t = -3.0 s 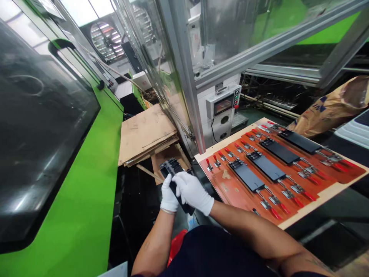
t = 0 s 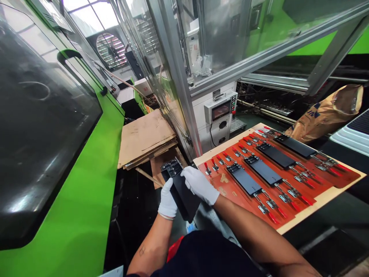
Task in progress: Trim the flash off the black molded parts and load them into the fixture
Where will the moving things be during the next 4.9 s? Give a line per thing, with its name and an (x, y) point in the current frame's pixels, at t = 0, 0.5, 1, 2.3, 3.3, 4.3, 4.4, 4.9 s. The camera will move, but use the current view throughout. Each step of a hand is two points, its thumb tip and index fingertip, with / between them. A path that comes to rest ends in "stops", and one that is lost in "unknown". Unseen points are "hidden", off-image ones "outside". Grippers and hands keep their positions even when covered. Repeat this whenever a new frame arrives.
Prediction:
black molded plastic part: (181, 192) (175, 173) (176, 182) (161, 167) (169, 185) (165, 179) stops
thin metal trimming tool: (182, 167) (183, 168) (184, 168) (182, 181) (178, 192) (202, 195) (200, 193) (199, 192)
left hand: (174, 179)/(178, 179) (173, 176)/(177, 177) (176, 172)/(167, 161) (174, 175)/(147, 159) (162, 176)/(162, 167) (153, 178)/(162, 156) (152, 179)/(163, 157) (152, 178)/(159, 154)

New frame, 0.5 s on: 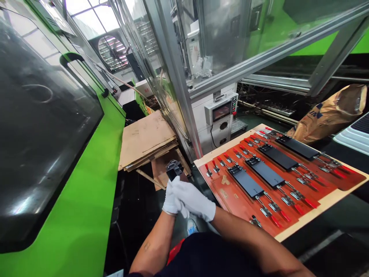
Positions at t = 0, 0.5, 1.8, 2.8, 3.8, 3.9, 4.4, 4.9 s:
black molded plastic part: (175, 175) (177, 184) (161, 169) (169, 187) (165, 182) (165, 182) (164, 181) (165, 177)
thin metal trimming tool: (183, 170) (184, 171) (182, 183) (178, 195) (202, 198) (200, 195) (199, 195) (198, 190)
left hand: (173, 178)/(177, 179) (176, 174)/(167, 163) (174, 178)/(146, 161) (162, 178)/(162, 169) (152, 181)/(162, 158) (152, 182)/(163, 159) (151, 181)/(159, 156) (152, 177)/(162, 157)

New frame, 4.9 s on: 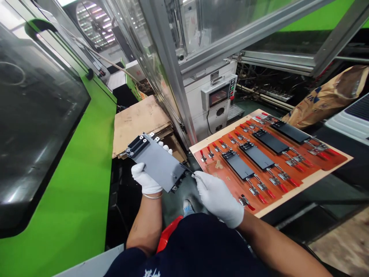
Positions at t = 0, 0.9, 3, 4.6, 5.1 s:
black molded plastic part: (157, 162) (157, 160) (167, 160) (162, 162) (166, 163)
thin metal trimming tool: (191, 174) (188, 178) (185, 170) (175, 170) (176, 173)
left hand: (143, 163)/(153, 143) (143, 160)/(151, 139) (154, 149)/(168, 149) (151, 155)/(162, 153) unknown
right hand: (197, 179)/(192, 186) (193, 180)/(190, 189) (195, 175)/(188, 178) (183, 170)/(175, 173) (186, 173)/(178, 178)

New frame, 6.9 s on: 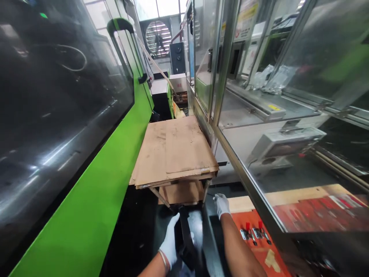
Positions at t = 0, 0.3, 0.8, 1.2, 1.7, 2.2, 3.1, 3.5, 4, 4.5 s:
black molded plastic part: (184, 240) (187, 225) (220, 258) (227, 272) (230, 276) (226, 272) (241, 275) (240, 272) outside (229, 267)
thin metal trimming tool: (212, 196) (217, 210) outside outside outside outside outside outside outside outside
left hand: (179, 213)/(183, 225) (181, 208)/(186, 214) (205, 228)/(224, 246) (212, 238)/(231, 261) (208, 237)/(235, 269) (208, 235)/(231, 264) (216, 237)/(250, 267) (215, 235)/(249, 263) (216, 235)/(254, 259) (202, 233)/(235, 237)
right hand: (206, 185)/(206, 191) (218, 214)/(218, 219) outside outside outside outside outside outside outside outside

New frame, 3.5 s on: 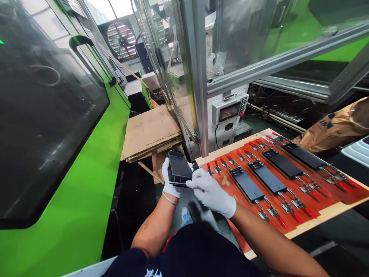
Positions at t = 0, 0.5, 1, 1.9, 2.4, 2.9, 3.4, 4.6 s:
black molded plastic part: (179, 168) (176, 168) (172, 165) (145, 163) (143, 165) (141, 166) (142, 170) (173, 194)
thin metal trimming tool: (183, 184) (191, 190) (198, 181) (190, 181) (184, 200) (178, 207) (175, 208) (178, 186)
left hand: (168, 159)/(181, 162) (165, 155)/(180, 156) (157, 155)/(173, 152) (120, 159)/(140, 139) (118, 167)/(136, 143) (118, 169)/(133, 145) (123, 171)/(135, 151) (165, 174)/(173, 171)
right hand: (196, 187)/(187, 193) (204, 187)/(199, 195) (207, 185)/(203, 190) (200, 188)/(196, 195) (193, 199)/(192, 212) (185, 206)/(194, 218) (181, 218)/(182, 218) (186, 188)/(182, 193)

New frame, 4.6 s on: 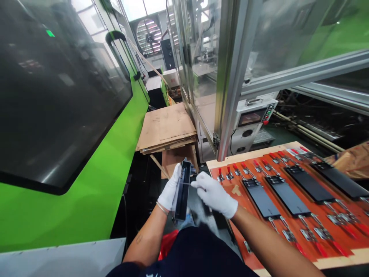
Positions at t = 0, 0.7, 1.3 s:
thin metal trimming tool: (189, 184) (190, 170) (192, 174)
right hand: (197, 187)/(193, 192) (191, 176)/(192, 180) (191, 183)/(189, 187)

